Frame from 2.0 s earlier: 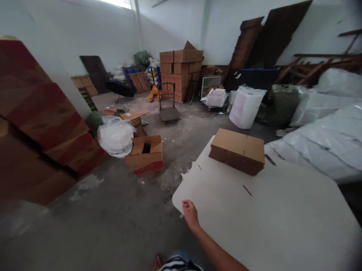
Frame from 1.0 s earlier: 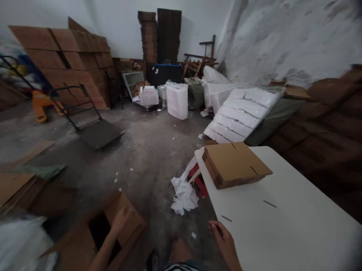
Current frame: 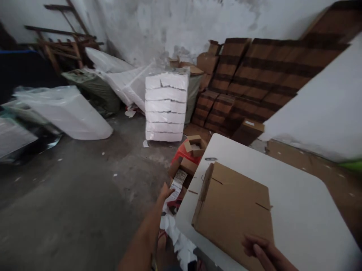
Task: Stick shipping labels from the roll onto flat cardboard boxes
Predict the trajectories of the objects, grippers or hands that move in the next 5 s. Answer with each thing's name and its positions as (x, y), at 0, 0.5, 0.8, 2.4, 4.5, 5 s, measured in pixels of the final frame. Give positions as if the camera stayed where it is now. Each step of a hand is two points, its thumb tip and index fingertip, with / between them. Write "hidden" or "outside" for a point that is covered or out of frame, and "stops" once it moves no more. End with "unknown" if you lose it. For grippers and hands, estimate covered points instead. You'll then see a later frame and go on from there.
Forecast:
strip of shipping labels: (176, 187) (179, 186) (210, 197) (231, 223) hidden hidden
flat cardboard box: (236, 211) (236, 211) (236, 211) (246, 216) (286, 220) (312, 227)
white shipping label: hidden hidden hidden (267, 230) (293, 224) (298, 224)

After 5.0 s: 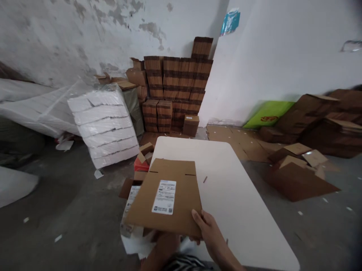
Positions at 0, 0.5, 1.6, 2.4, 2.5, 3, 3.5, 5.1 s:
strip of shipping labels: hidden (153, 214) (131, 218) (149, 210) (140, 214) (131, 218) (147, 222) (147, 212)
flat cardboard box: (167, 196) (225, 214) (225, 214) hidden hidden hidden hidden hidden
flat cardboard box: hidden hidden hidden (166, 197) (166, 197) (166, 197) (181, 199) (226, 221)
white shipping label: (165, 197) (226, 219) (226, 219) hidden hidden hidden hidden hidden
white shipping label: hidden hidden (163, 198) (225, 225) (225, 225) (225, 225) (225, 225) hidden
white shipping label: hidden hidden hidden hidden (149, 232) (168, 200) (182, 204) (225, 228)
right hand: (193, 206)/(191, 215) (256, 214)/(264, 217) (168, 205)/(171, 188) (169, 213)/(167, 203) (156, 217)/(149, 213) (174, 194)/(176, 191) (204, 198)/(208, 196) (197, 206)/(190, 195)

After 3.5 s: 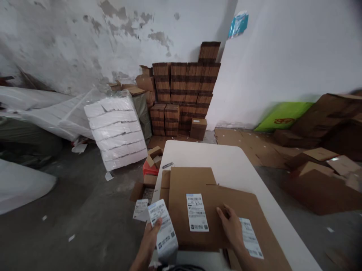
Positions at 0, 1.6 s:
strip of shipping labels: (163, 230) (163, 219)
flat cardboard box: (197, 207) (248, 235)
white shipping label: (197, 212) (247, 243)
left hand: (162, 218)/(160, 216) (174, 243)/(176, 225)
right hand: (220, 208)/(224, 206) (214, 216)/(205, 204)

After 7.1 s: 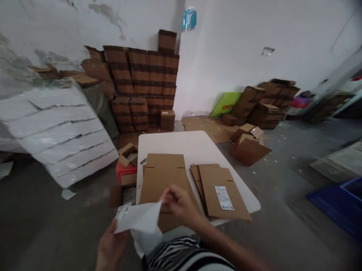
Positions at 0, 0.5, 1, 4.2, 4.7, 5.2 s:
strip of shipping labels: (140, 222) (137, 227) (146, 220) (144, 224) (146, 221) (157, 200)
flat cardboard box: (167, 181) (167, 181) (191, 180) hidden hidden hidden
flat cardboard box: hidden hidden hidden (172, 192) (179, 188) (224, 190)
white shipping label: hidden (164, 186) (193, 187) hidden hidden hidden
white shipping label: hidden hidden hidden (174, 202) (186, 196) (225, 196)
left hand: (126, 217)/(130, 209) (129, 215)/(131, 221) (145, 213)/(144, 213) (139, 215)/(141, 212) (146, 211)/(149, 206) (167, 213)/(164, 203)
right hand: (165, 193)/(164, 196) (163, 194)/(169, 176) (218, 179)/(216, 180) (174, 197)/(173, 184) (206, 180)/(207, 178) unknown

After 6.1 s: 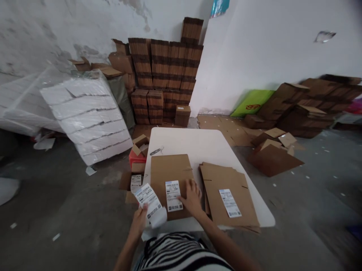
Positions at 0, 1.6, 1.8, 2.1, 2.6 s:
strip of shipping labels: hidden (134, 210) (145, 209) (145, 209) (154, 203)
flat cardboard box: hidden (172, 185) (172, 185) (175, 185) (223, 196)
white shipping label: (174, 196) (227, 203) (227, 203) (227, 203) hidden
white shipping label: hidden (171, 192) (172, 197) (177, 194) (224, 203)
right hand: (180, 196)/(184, 184) (173, 186)/(173, 182) (172, 201)/(172, 185) (194, 188)/(199, 185) (218, 186)/(218, 183)

